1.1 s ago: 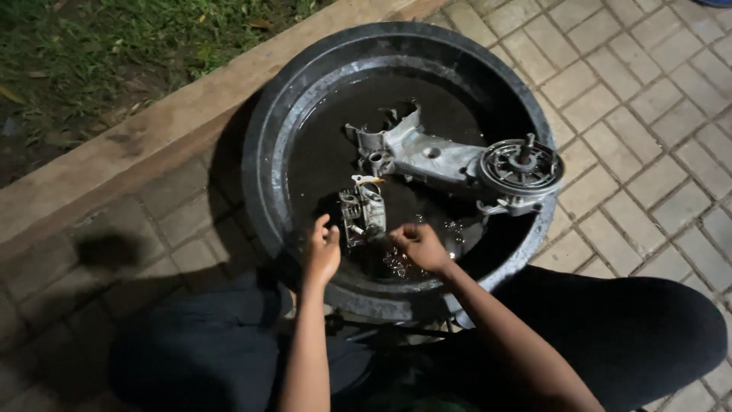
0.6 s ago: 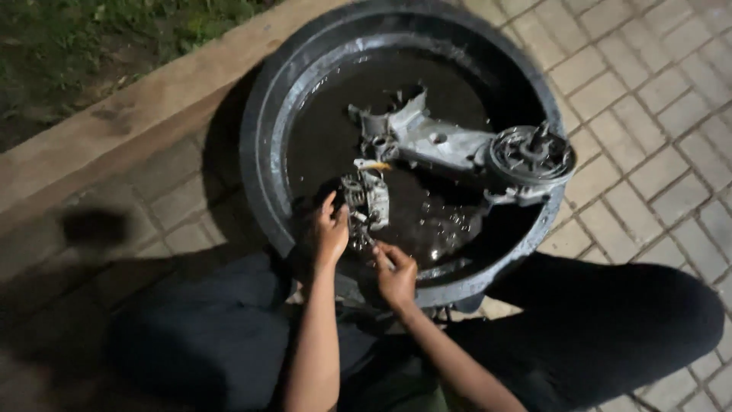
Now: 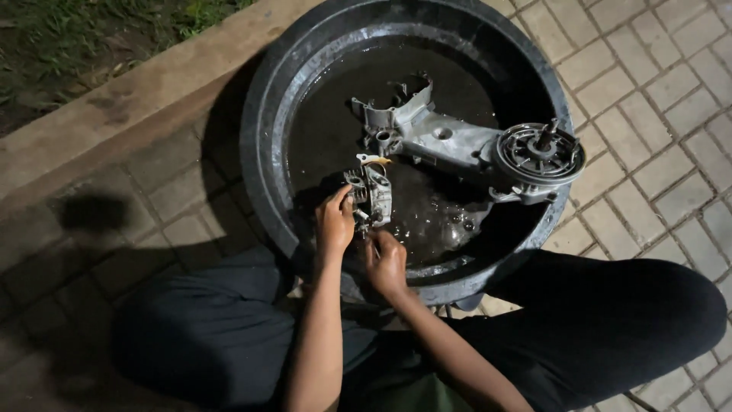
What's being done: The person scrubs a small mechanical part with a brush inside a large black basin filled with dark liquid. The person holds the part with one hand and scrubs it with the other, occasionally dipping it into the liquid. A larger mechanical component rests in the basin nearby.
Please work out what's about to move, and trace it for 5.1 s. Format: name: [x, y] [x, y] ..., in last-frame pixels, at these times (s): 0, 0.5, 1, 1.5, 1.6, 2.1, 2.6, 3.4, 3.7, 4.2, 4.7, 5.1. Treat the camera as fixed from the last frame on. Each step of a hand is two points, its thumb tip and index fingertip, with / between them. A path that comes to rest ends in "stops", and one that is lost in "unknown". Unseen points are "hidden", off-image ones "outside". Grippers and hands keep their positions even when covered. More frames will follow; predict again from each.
small scrubbing brush: [374, 244] [375, 236] [367, 242] [375, 230] [374, 230] [380, 230] [377, 230] [370, 226] [372, 222] [386, 235] [393, 218] [400, 204]
right hand: [368, 240]/[368, 242] [378, 251]/[377, 248] [367, 246]/[371, 246] [370, 237]/[370, 238] [372, 240]/[371, 239] [367, 234]/[368, 235] [372, 238]/[374, 235] [364, 240]/[371, 233] [366, 237]/[369, 228] [399, 246]/[396, 238] [418, 216]/[420, 219] [379, 207]/[371, 215]

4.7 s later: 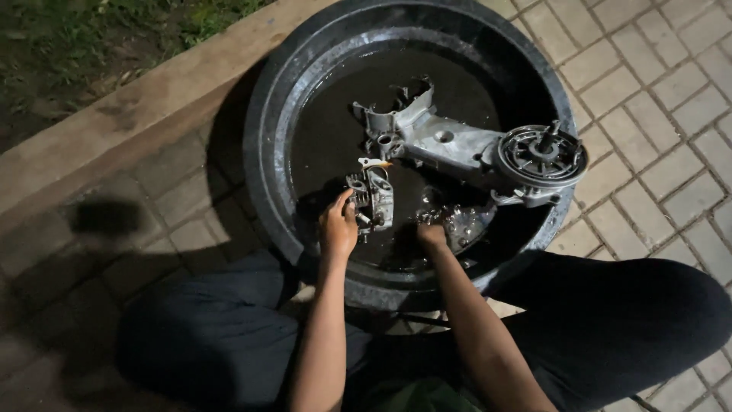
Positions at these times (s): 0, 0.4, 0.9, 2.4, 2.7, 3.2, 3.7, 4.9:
small scrubbing brush: [399, 223] [405, 208] [421, 211] [386, 237] [383, 235] [380, 228] [375, 231] hidden
right hand: [424, 219]/[426, 222] [384, 211]/[376, 220] [402, 220]/[393, 228] [377, 247]/[375, 241] [380, 244]/[377, 236] [374, 244]/[374, 239] [378, 244]/[375, 242] [371, 242]/[374, 241]

